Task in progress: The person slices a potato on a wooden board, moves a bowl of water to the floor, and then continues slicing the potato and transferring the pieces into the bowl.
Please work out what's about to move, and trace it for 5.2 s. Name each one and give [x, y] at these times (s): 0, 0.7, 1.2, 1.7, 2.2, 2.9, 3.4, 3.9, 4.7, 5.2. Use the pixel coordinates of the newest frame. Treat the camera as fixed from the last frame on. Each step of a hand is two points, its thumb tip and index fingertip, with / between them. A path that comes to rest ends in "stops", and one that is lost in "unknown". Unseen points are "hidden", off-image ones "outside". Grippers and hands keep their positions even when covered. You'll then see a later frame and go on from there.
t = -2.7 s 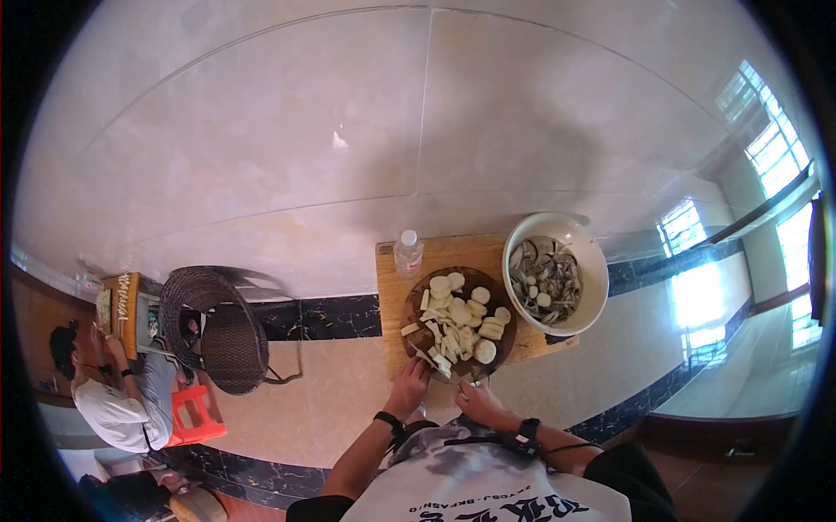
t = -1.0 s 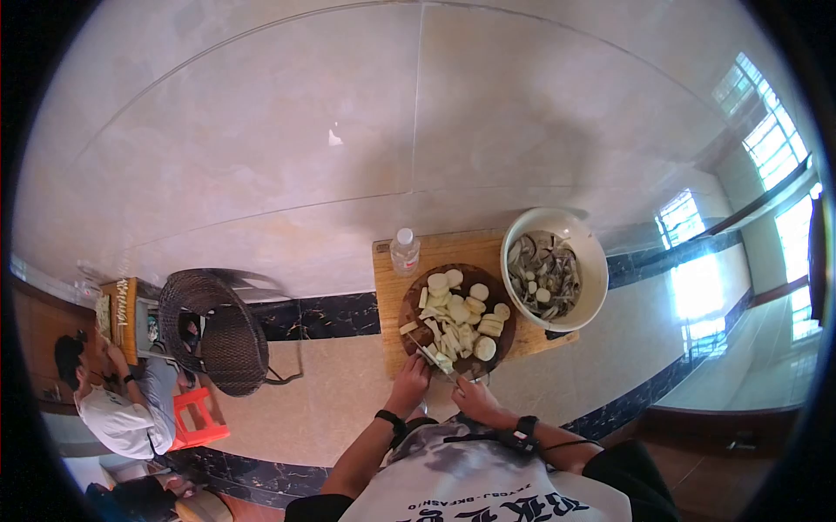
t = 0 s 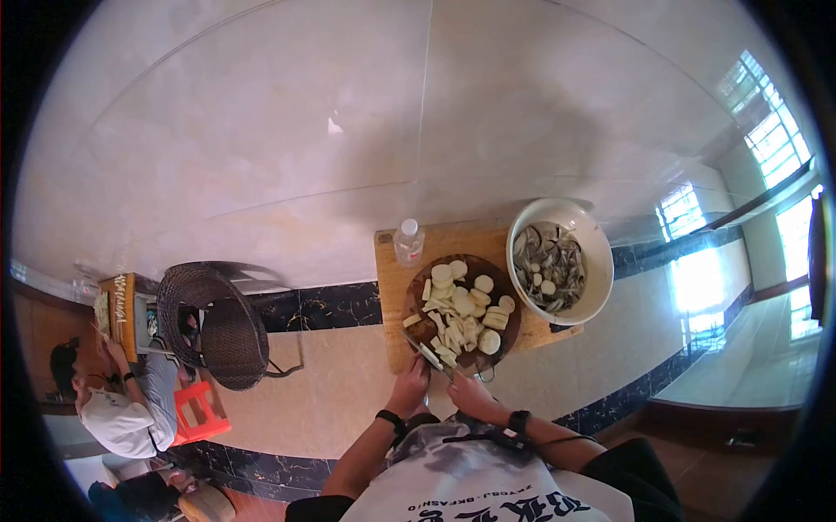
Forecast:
steel kitchen knife: [430, 359] [435, 358] [434, 366] [431, 363] [428, 361] [438, 338] [456, 347] [483, 339] [528, 329] [520, 344]
left hand: [426, 375]/[427, 363] [427, 375]/[427, 359] [426, 376]/[426, 360] [425, 375]/[424, 363] [424, 372]/[424, 363] [421, 360]/[422, 351] [459, 349]/[453, 344] [450, 308]/[450, 299] [500, 353]/[495, 329] [486, 341]/[484, 325]
right hand: [451, 388]/[457, 383] [455, 390]/[461, 387] [455, 394]/[461, 390] [453, 397]/[458, 391] [447, 389]/[454, 385] [467, 370]/[473, 364] [479, 367]/[481, 362] [509, 372]/[514, 367] [537, 364]/[541, 367] [528, 364]/[533, 367]

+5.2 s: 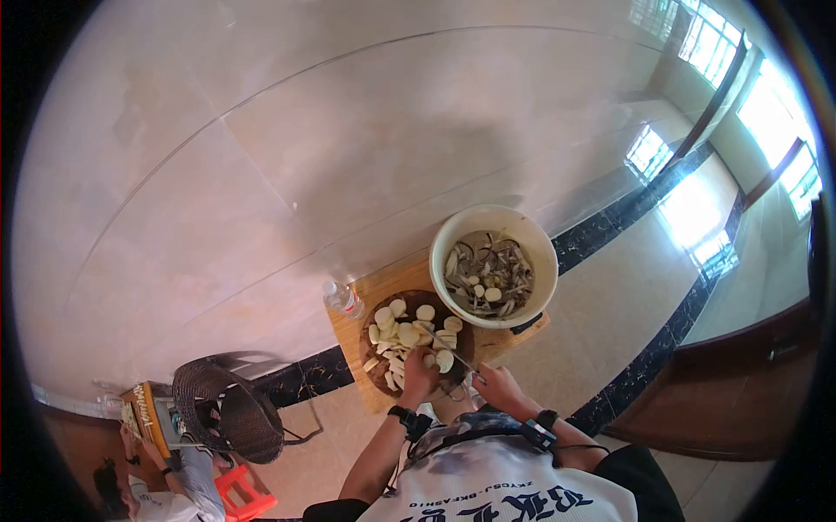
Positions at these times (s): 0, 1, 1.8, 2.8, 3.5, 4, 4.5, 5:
steel kitchen knife: [460, 360] [457, 368] [444, 372] [411, 383] [416, 373] [410, 379] [404, 379] [403, 388]
round peeled potato piece: [430, 360] [406, 358] [386, 378] [359, 384] [381, 389] [395, 384] stops
pile of cut potato strips: [396, 365] [396, 365] [396, 365] [416, 363] stops
left hand: [436, 365]/[430, 351] [414, 358]/[409, 351] [396, 377]/[387, 370] [366, 385]/[356, 379] [384, 389]/[373, 383] [396, 384]/[385, 380] [397, 394]/[394, 380] [398, 399]/[397, 386]
right hand: [473, 376]/[482, 378] [468, 383]/[476, 383] [458, 388]/[466, 387] [438, 405]/[445, 401] [436, 399]/[443, 395] [435, 399]/[442, 394] [431, 404]/[441, 401] [431, 409]/[437, 402]

